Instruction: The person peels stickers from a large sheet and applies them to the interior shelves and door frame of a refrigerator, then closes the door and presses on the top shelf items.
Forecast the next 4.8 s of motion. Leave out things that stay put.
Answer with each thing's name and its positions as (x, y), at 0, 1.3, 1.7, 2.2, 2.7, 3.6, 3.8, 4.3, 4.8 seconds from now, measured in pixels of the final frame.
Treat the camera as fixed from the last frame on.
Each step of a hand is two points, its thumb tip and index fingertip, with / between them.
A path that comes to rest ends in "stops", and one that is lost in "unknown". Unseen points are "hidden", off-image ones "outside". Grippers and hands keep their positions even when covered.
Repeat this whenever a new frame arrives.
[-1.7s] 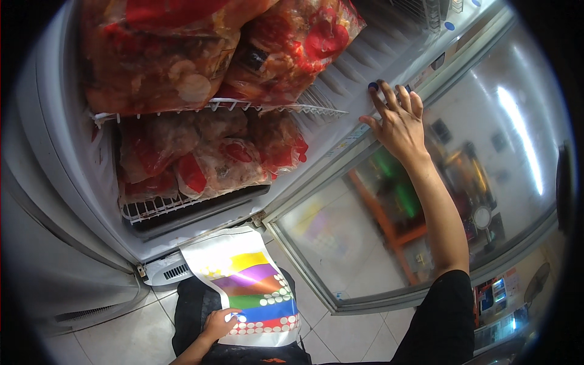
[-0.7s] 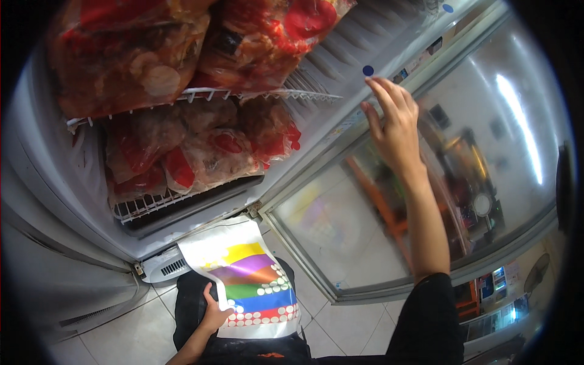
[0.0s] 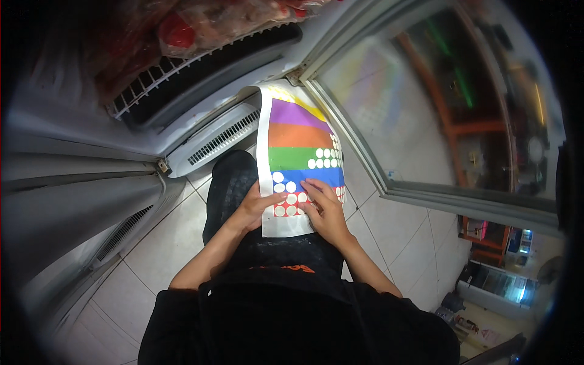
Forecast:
round blue sticker: hidden (305, 189) (313, 174) (357, 34) (339, 0) outside stops
left hand: (283, 191)/(286, 176) (299, 194)/(297, 190) (294, 194)/(292, 185) (284, 197)/(283, 189) stops
right hand: (302, 206)/(305, 184) (308, 192)/(305, 191) (318, 174)/(316, 176) (367, 35)/(366, 29) outside outside outside outside outside

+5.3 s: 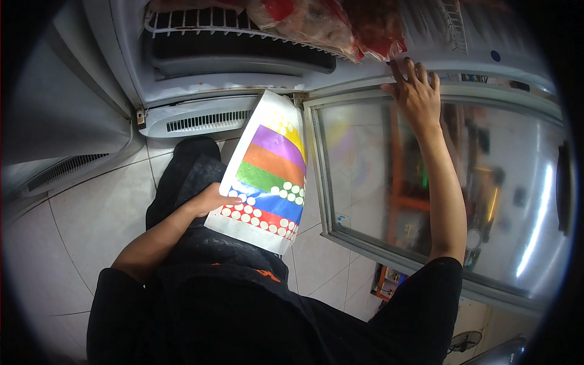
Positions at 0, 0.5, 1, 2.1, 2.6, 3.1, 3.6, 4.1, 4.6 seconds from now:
multicolored dot sticker sheet: (265, 173) (265, 173) (267, 173) (382, 347) hidden hidden hidden hidden hidden
left hand: (242, 202)/(243, 193) (241, 202)/(242, 193) (239, 203)/(240, 194) outside unknown
right hand: (385, 84)/(397, 60) (383, 87)/(396, 61) (382, 87)/(394, 60) outside/(385, 358) unknown

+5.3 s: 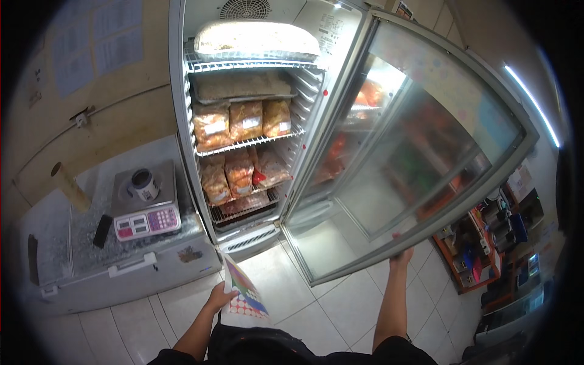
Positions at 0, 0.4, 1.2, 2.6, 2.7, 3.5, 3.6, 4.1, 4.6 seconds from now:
multicolored dot sticker sheet: (242, 290) (218, 282) (214, 280) (212, 293) (212, 292) stops
glass refrigerator door: (406, 155) (402, 171) stops
round blue sticker: (344, 263) (371, 273) (334, 92) (331, 93) (330, 92) (324, 92) stops
left hand: (237, 291)/(231, 283) (205, 298)/(203, 294) (205, 295)/(202, 288) (200, 307)/(197, 305) (200, 306)/(198, 303) (200, 303)/(197, 300) stops
right hand: (408, 235)/(408, 233) (374, 275)/(372, 274) (336, 86)/(336, 85) (335, 90)/(335, 88) (333, 88)/(334, 85) (334, 104)/(327, 91) stops

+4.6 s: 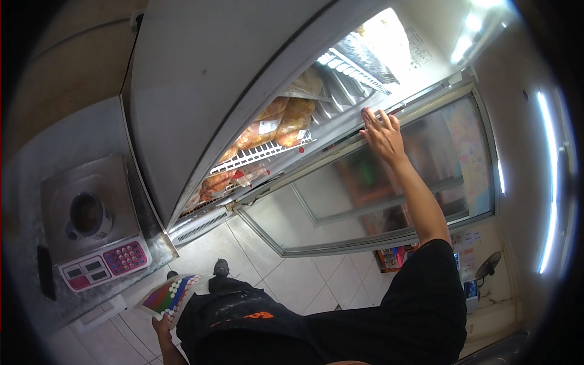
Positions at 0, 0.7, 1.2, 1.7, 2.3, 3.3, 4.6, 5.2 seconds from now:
multicolored dot sticker sheet: (170, 297) (162, 290) (245, 278) (293, 283) (314, 284) (289, 289) (294, 299) (258, 297)
round blue sticker: hidden hidden hidden hidden hidden (299, 284) (298, 286) (301, 257)
left hand: (166, 313)/(161, 308) (167, 302)/(166, 298) (232, 289)/(227, 282) (307, 295)/(297, 287) (313, 300)/(305, 293) (295, 285)/(289, 282) (299, 288)/(292, 285) (243, 300)/(234, 295)
right hand: (365, 130)/(366, 113) (352, 143)/(360, 126) (269, 311)/(255, 292) (308, 318)/(313, 297) (320, 309)/(319, 292) (303, 292)/(296, 280) (303, 285)/(296, 284) (307, 258)/(302, 255)

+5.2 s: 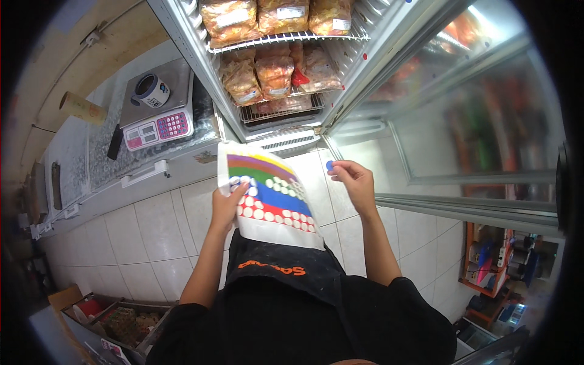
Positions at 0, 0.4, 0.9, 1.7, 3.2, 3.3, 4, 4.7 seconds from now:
multicolored dot sticker sheet: (267, 193) (256, 215) (268, 228) (266, 228) (265, 228) (265, 227) (259, 203) (290, 201)
round blue sticker: (330, 165) (359, 89) (368, 56) (378, 57) (364, 56) stops
left hand: (247, 186)/(245, 180) (246, 226)/(244, 223) (264, 238)/(258, 241) (260, 238)/(256, 243) (258, 237)/(255, 243) (258, 237)/(254, 243) (249, 210)/(247, 200) (290, 217)/(290, 215)
right hand: (336, 168)/(333, 164) (363, 90)/(363, 89) (369, 53)/(371, 53) (377, 53)/(379, 53) (373, 72)/(369, 56) (373, 74)/(370, 56) (289, 207)/(286, 192) (302, 238)/(301, 230)

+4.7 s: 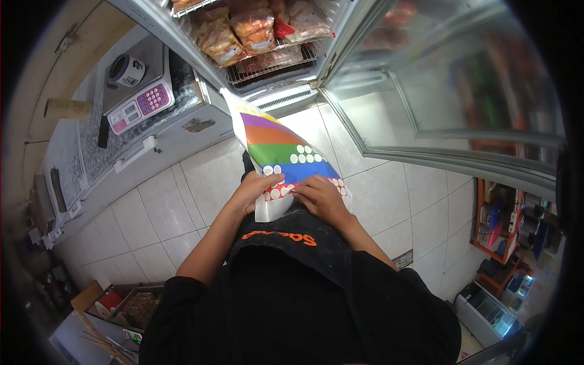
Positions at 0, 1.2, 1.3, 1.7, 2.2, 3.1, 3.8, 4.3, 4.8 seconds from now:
multicolored dot sticker sheet: (281, 159) (276, 125) (275, 123) (262, 124) (256, 178) (264, 187) stops
round blue sticker: hidden (300, 162) (300, 161) (291, 163) (331, 93) (335, 33) stops
left hand: (283, 177)/(283, 174) (298, 162)/(294, 155) (298, 161)/(292, 154) (279, 161)/(277, 154) (258, 196)/(257, 198) (274, 195)/(270, 203) stops
right hand: (298, 198)/(296, 190) (303, 172)/(299, 162) (305, 166)/(300, 161) (294, 161)/(294, 165) (337, 94)/(333, 90) (346, 30)/(338, 33) (344, 36)/(337, 31) stops

